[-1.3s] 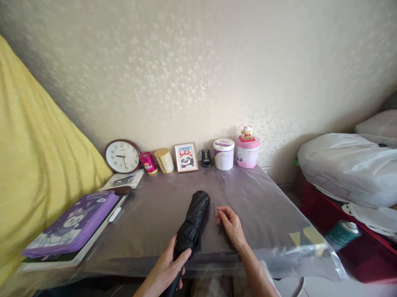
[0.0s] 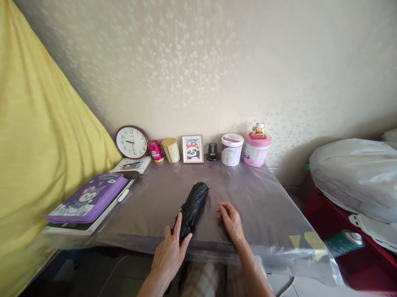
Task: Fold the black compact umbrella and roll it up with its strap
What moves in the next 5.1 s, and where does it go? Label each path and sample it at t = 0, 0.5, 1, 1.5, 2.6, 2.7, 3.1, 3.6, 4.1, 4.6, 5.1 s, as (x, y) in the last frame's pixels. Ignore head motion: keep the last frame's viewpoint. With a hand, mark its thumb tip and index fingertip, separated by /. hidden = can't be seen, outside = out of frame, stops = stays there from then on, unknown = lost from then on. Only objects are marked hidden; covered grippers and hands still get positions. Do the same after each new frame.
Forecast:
left hand: (186, 233)/(180, 214) (186, 234)/(180, 215) (187, 233)/(180, 217) (187, 233)/(181, 216) (187, 235)/(179, 215) (187, 236)/(178, 215) (186, 240)/(176, 215) (181, 240)/(175, 215) (184, 235)/(189, 214) (167, 219)/(170, 205) (171, 218)/(162, 207)
right hand: (220, 205)/(218, 205) (218, 204)/(217, 204) (183, 205)/(177, 202) (183, 206)/(178, 204) (197, 207)/(188, 204) (195, 209)/(183, 205) (211, 220)/(201, 219) (222, 216)/(217, 215) (224, 219)/(216, 217) stops

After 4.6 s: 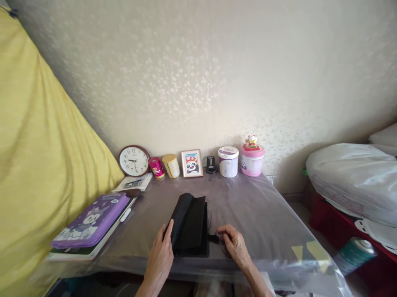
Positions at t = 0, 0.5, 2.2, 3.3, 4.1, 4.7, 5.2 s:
black compact umbrella: (189, 224) (188, 225) hidden (197, 231) (196, 228) stops
left hand: (169, 237)/(172, 222) (173, 235)/(164, 225) unknown

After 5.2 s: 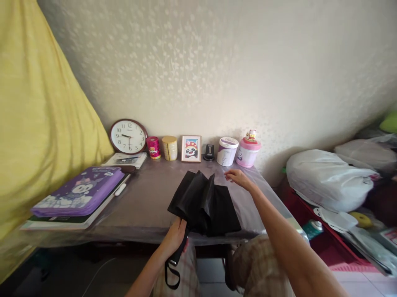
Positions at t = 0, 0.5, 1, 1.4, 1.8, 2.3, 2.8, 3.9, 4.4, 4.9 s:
black compact umbrella: (202, 204) (213, 207) (215, 212) (216, 211) (217, 213) (218, 217) (220, 223) (220, 220) stops
left hand: (188, 215)/(191, 222) (194, 213)/(194, 218) (195, 212)/(192, 221) (194, 209)/(193, 220) (192, 207)/(194, 222) (192, 227)/(188, 202) (193, 231)/(194, 210) stops
right hand: (227, 177)/(224, 176) (216, 173)/(213, 171) (223, 180)/(219, 178) (225, 176)/(226, 181) (221, 176)/(223, 182) (221, 181)/(224, 187) (221, 187)/(222, 188) (224, 186)/(223, 189) (241, 185)/(235, 185) (245, 201)/(235, 193)

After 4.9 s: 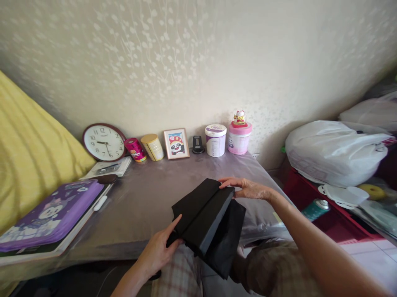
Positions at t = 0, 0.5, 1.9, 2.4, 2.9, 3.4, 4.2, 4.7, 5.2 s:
black compact umbrella: (208, 220) (209, 221) (205, 221) (205, 220) (205, 220) (206, 222) (203, 212) stops
left hand: (179, 238)/(181, 214) (180, 236)/(184, 218) (177, 233)/(169, 208) (179, 236)/(183, 212) (180, 235)/(181, 212) (180, 234)/(181, 212) (181, 231)/(179, 212) (181, 231)/(179, 212) (182, 229)/(182, 213)
right hand: (232, 197)/(221, 189) (222, 184)/(217, 184) (204, 179)/(205, 183) (204, 175)/(204, 176) (197, 190)/(197, 193) (207, 180)/(207, 186) (229, 174)/(222, 174) (226, 190)/(216, 182) (212, 176)/(209, 174)

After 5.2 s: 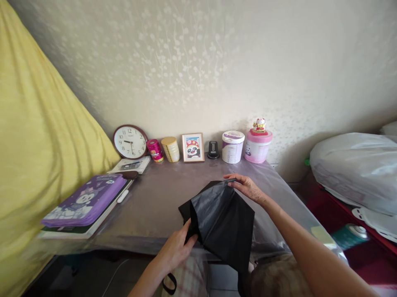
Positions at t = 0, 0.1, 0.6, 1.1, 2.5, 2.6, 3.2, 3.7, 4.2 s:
left hand: (196, 234)/(196, 218) (197, 234)/(198, 219) (196, 237)/(195, 220) (195, 237)/(186, 211) (194, 238)/(194, 217) stops
right hand: (230, 184)/(226, 181) (225, 181)/(222, 179) (213, 180)/(213, 181) (214, 185)/(213, 185) (213, 186)/(212, 189) (216, 183)/(216, 185) (234, 182)/(229, 183) (247, 205)/(233, 189) (241, 202)/(233, 197)

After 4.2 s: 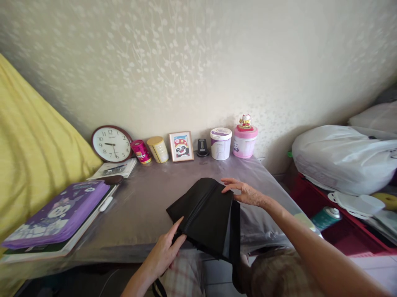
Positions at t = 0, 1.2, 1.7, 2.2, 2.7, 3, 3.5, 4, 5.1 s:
left hand: (185, 233)/(183, 218) (185, 242)/(183, 221) (185, 241)/(177, 212) (186, 242)/(189, 216) (187, 241)/(187, 215) (186, 241)/(186, 216) (186, 241)/(187, 216) (186, 237)/(184, 214) (185, 235)/(185, 215)
right hand: (230, 197)/(223, 193) (203, 182)/(202, 183) (204, 184)/(203, 183) (205, 184)/(203, 184) (197, 198)/(195, 198) (203, 183)/(204, 185) (208, 183)/(207, 184) (236, 195)/(225, 188) (214, 182)/(212, 180)

